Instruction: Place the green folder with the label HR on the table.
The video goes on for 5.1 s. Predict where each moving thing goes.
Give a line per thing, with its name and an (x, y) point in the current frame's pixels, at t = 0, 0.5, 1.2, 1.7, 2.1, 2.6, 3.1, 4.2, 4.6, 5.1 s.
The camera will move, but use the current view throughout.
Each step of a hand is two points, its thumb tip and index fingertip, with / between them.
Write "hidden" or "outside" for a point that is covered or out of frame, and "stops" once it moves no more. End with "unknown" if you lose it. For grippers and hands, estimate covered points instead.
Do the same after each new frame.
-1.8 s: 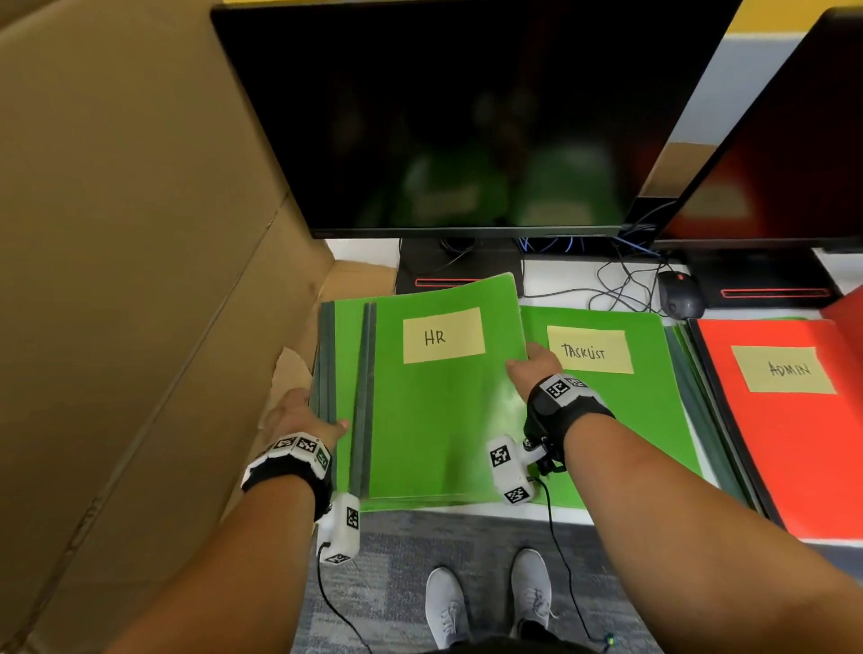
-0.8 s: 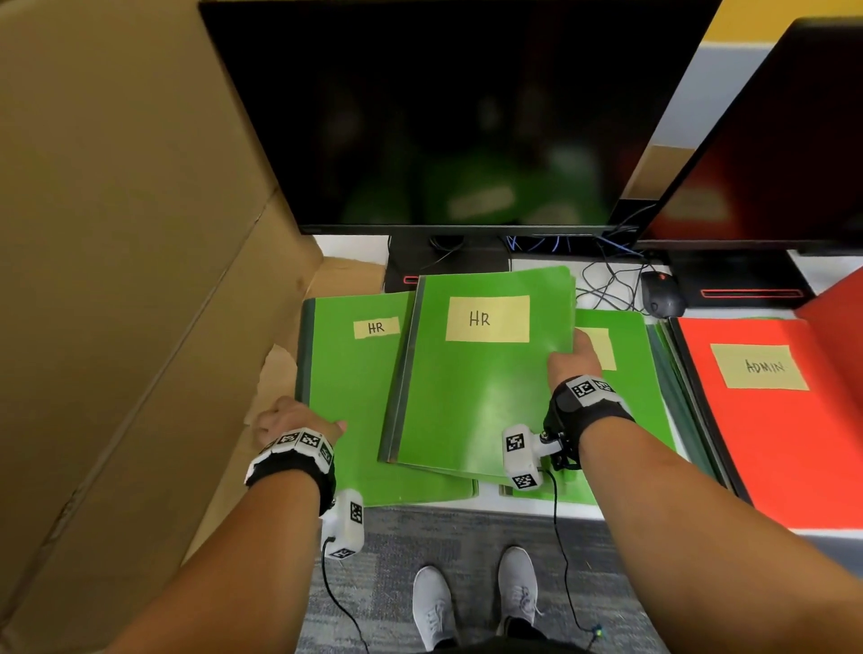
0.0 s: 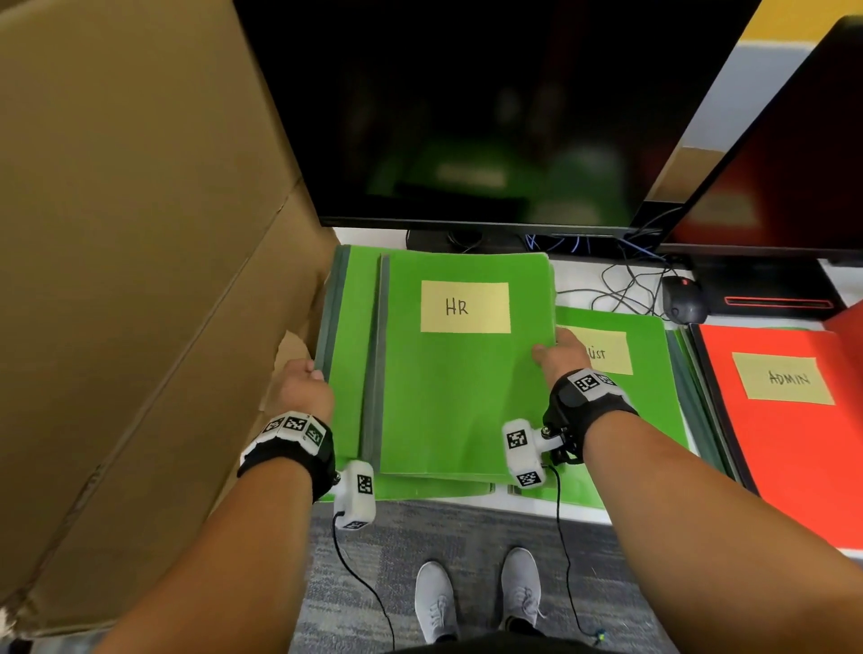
green HR folder stack: (458, 361) (482, 353) (481, 370) (474, 355) (503, 362) (495, 368) (424, 324) (414, 297) (412, 388) (411, 385)
left hand: (306, 374)/(314, 369) (332, 408)/(313, 390) (305, 396)/(305, 393) (329, 397)/(337, 381) (341, 431)/(322, 401) (319, 395)/(322, 376) (346, 345)/(344, 340) (335, 354)/(320, 334) (330, 415)/(318, 373) (341, 411)/(343, 378)
right hand: (543, 350)/(543, 336) (562, 342)/(573, 307) (568, 362)/(577, 336) (552, 345)/(567, 310) (589, 355)/(604, 322) (582, 357)/(597, 326) (497, 328)/(519, 286) (500, 337)/(511, 307) (496, 406)/(479, 356) (494, 401)/(483, 375)

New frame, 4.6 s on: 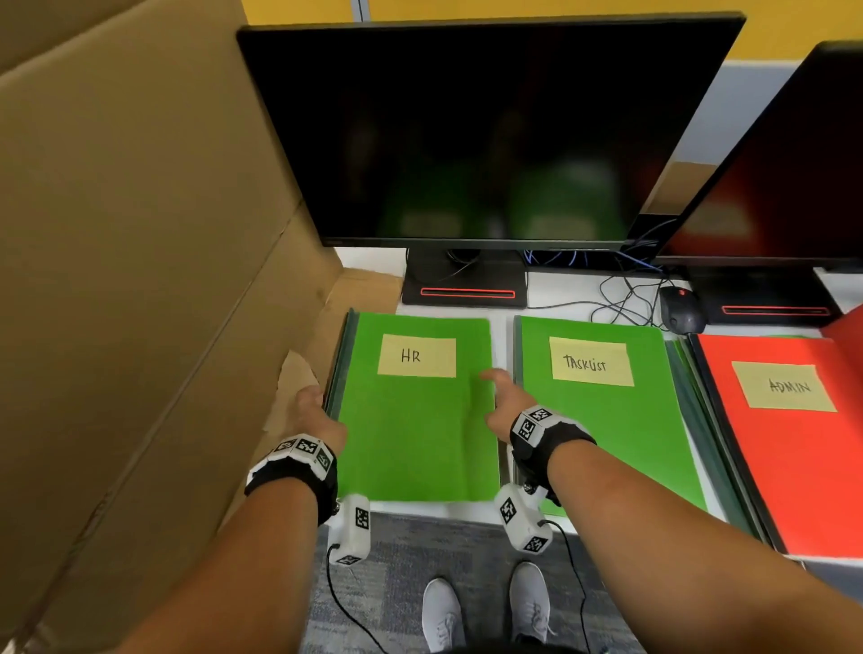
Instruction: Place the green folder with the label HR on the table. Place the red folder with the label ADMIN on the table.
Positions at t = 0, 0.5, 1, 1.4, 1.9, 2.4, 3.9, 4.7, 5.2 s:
red ADMIN folder stack: (789, 438) (789, 438) (789, 438) (789, 438) (789, 438) (784, 447) (737, 450) (731, 411) (739, 414)
left hand: (333, 434)/(321, 392) (345, 429)/(346, 396) (416, 388)/(410, 357) (514, 383)/(505, 356) (652, 408)/(638, 382) (705, 438)/(696, 409) (675, 411)/(666, 412) (594, 393)/(565, 383) (592, 413)/(609, 391)
right hand: (499, 421)/(481, 371) (497, 415)/(485, 390) (536, 391)/(537, 368) (631, 396)/(632, 370) (784, 421)/(779, 393) (862, 462)/outside (818, 457)/(846, 447) (843, 421)/(833, 404) (854, 435)/(850, 425)

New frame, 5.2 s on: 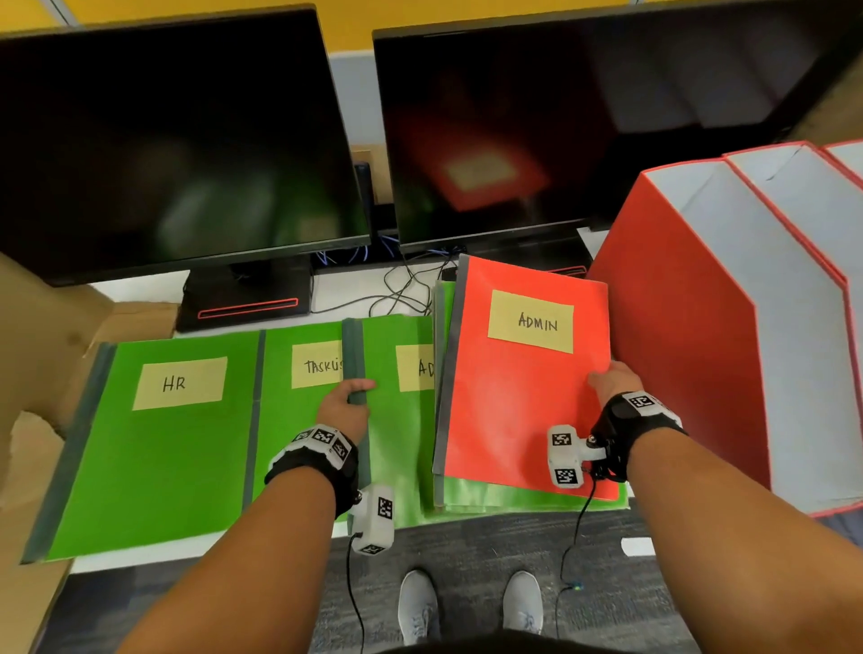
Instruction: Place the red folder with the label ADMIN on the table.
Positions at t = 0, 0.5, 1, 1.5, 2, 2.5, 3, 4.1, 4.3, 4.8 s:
red ADMIN folder stack: (523, 378) (494, 379) (493, 389) (525, 376) (533, 379) (501, 376) (519, 382) (497, 343) (532, 298) (540, 321)
left hand: (358, 410)/(374, 385) (387, 388)/(390, 393) (397, 384)/(389, 395) (374, 389)/(377, 394) (378, 390)/(373, 396) (368, 399)/(376, 374) (369, 394)/(363, 394) (424, 346)/(420, 316) (444, 318)/(444, 281) (465, 329)/(459, 287)
right hand: (592, 381)/(597, 372) (567, 377)/(570, 370) (554, 379)/(562, 380) (593, 372)/(594, 357) (603, 378)/(606, 363) (570, 375)/(576, 359) (586, 371)/(587, 355) (564, 341)/(590, 304) (611, 309)/(628, 273) (616, 320)/(623, 275)

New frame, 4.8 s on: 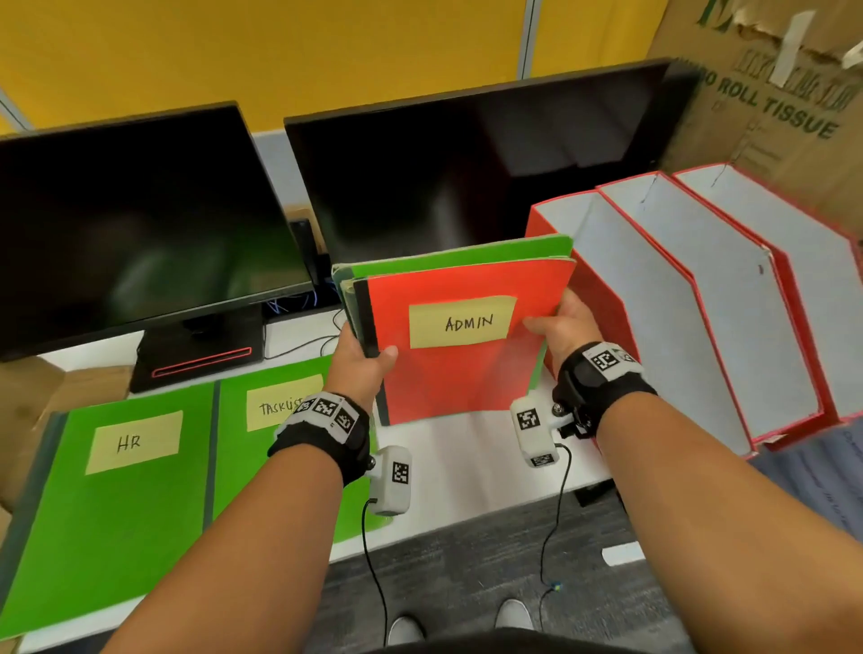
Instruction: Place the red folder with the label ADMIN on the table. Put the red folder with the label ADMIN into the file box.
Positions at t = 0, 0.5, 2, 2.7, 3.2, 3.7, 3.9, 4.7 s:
red ADMIN folder stack: (458, 337) (459, 348) (672, 142) outside outside (764, 233) (743, 241) (729, 217)
left hand: (396, 352)/(387, 316) (401, 366)/(397, 351) (609, 130)/(598, 102) (837, 141)/(814, 103) (655, 244)/(660, 199) (596, 284)/(606, 252) (593, 287)/(609, 253) (596, 289)/(619, 255)
right hand: (522, 329)/(522, 291) (527, 343)/(520, 326) outside outside outside (859, 270)/(845, 262) (791, 302)/(792, 288) (788, 248)/(777, 254)

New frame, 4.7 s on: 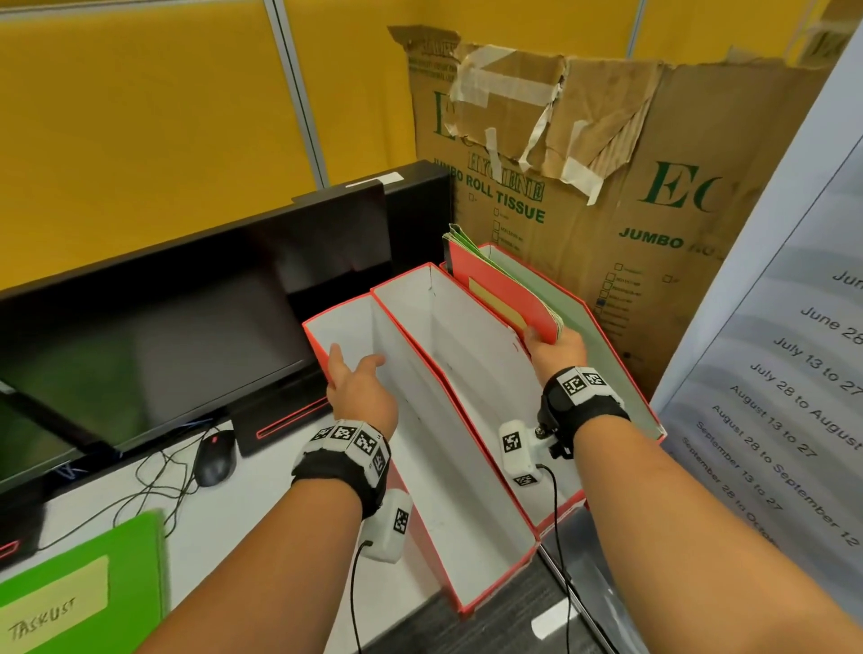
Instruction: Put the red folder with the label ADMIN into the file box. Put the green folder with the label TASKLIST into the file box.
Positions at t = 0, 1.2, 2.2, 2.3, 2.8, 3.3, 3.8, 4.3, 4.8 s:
red ADMIN folder stack: (504, 291) (506, 290) (498, 264) stops
green TASKLIST folder stack: (81, 600) (81, 600) (81, 600) (81, 600) (81, 600) (81, 600) outside outside outside
left hand: (364, 403)/(386, 360) (368, 402)/(388, 360) (313, 403)/(298, 370) (287, 416)/(270, 382) (105, 516)/(87, 482) outside outside outside outside
right hand: (528, 327)/(526, 331) (527, 341)/(568, 294) (413, 361)/(406, 315) (388, 372)/(378, 325) (230, 462)/(211, 415) (137, 567)/(127, 525) (157, 615)/(173, 572) (171, 612)/(176, 601) (146, 610)/(180, 561)

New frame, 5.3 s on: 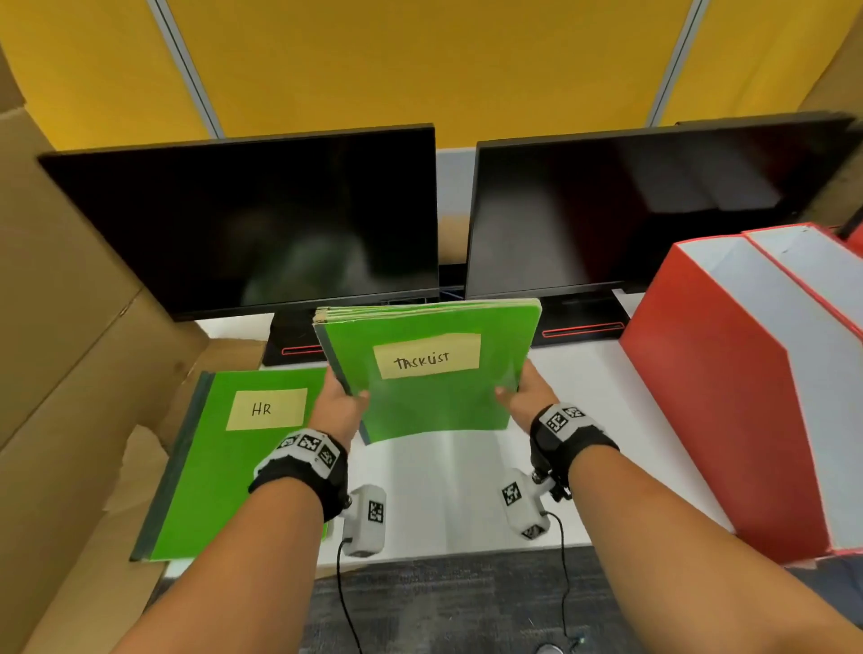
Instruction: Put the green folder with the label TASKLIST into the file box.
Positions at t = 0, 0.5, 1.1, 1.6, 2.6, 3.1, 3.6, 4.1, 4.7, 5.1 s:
green TASKLIST folder stack: (431, 373) (445, 383) (465, 389) (451, 384) (450, 359) (447, 374) (466, 401) (479, 390) (501, 384) (481, 372)
left hand: (367, 396)/(360, 360) (378, 393)/(369, 385) (378, 397)/(371, 389) (409, 388)/(369, 350) (394, 380)/(383, 358) (387, 381)/(376, 351) (370, 368)/(378, 370) (385, 369)/(391, 361) (363, 354)/(362, 364) (385, 360)/(375, 365)
right hand: (496, 387)/(500, 355) (515, 385)/(520, 366) (538, 389)/(534, 387) (518, 383)/(523, 355) (517, 365)/(514, 340) (514, 374)/(520, 354) (540, 392)/(542, 386) (549, 385)/(550, 376) (573, 382)/(576, 377) (550, 377)/(557, 368)

